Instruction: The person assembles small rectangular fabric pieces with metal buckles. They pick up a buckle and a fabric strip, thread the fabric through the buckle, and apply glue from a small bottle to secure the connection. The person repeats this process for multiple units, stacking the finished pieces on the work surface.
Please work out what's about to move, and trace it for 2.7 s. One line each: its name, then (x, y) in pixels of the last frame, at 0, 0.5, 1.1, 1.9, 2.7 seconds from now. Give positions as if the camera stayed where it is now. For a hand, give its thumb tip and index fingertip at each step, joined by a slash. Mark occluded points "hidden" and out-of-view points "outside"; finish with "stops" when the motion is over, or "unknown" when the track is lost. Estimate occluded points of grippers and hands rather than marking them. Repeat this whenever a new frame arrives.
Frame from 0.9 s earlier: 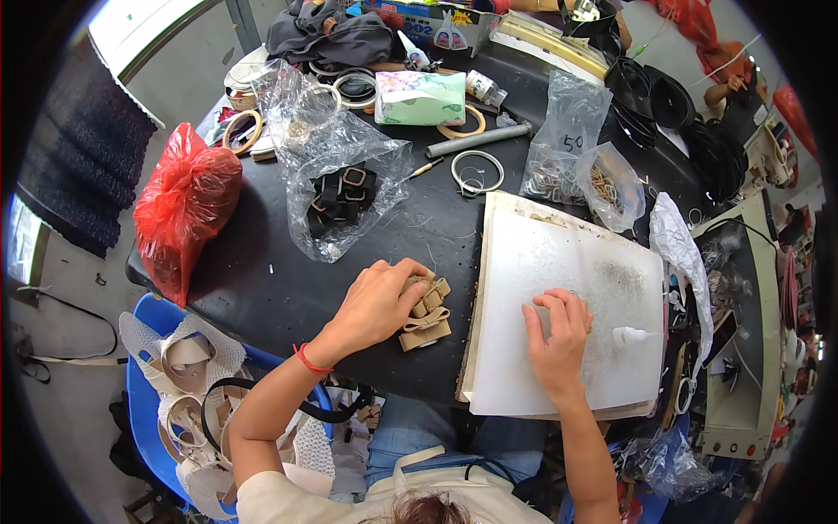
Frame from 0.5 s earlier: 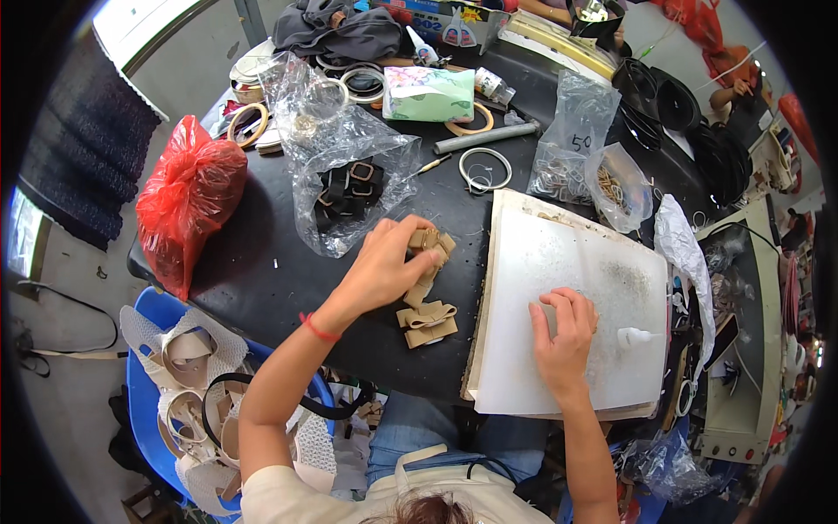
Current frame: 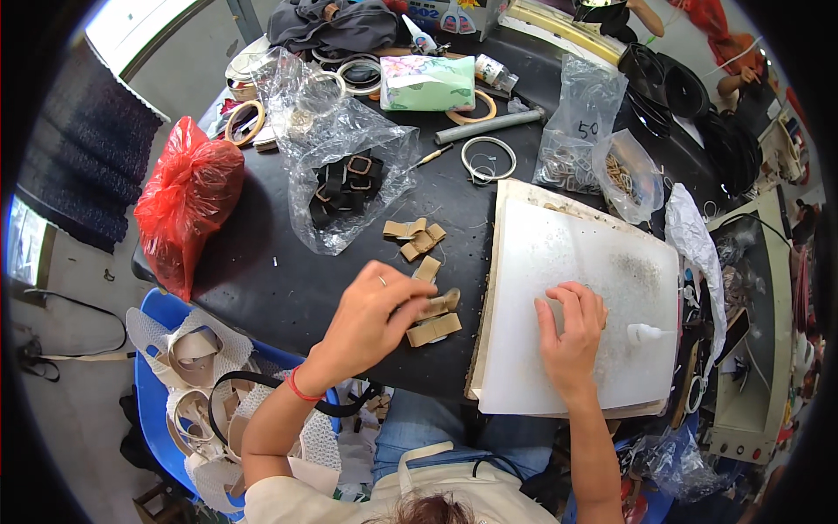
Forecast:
tan fabric loop: (437, 304) (422, 273) (428, 260) stops
tan fabric loop: (433, 330) (433, 330) (442, 320) hidden (422, 315)
left hand: (420, 307)/(430, 290) (423, 291)/(426, 281) (426, 340)/(434, 321) (459, 312)/(472, 299) (549, 326)/(562, 312)
right hand: (541, 306)/(551, 295) (540, 307)/(552, 294) (538, 306)/(549, 295) (577, 340)/(590, 319) (610, 191)/(606, 189)

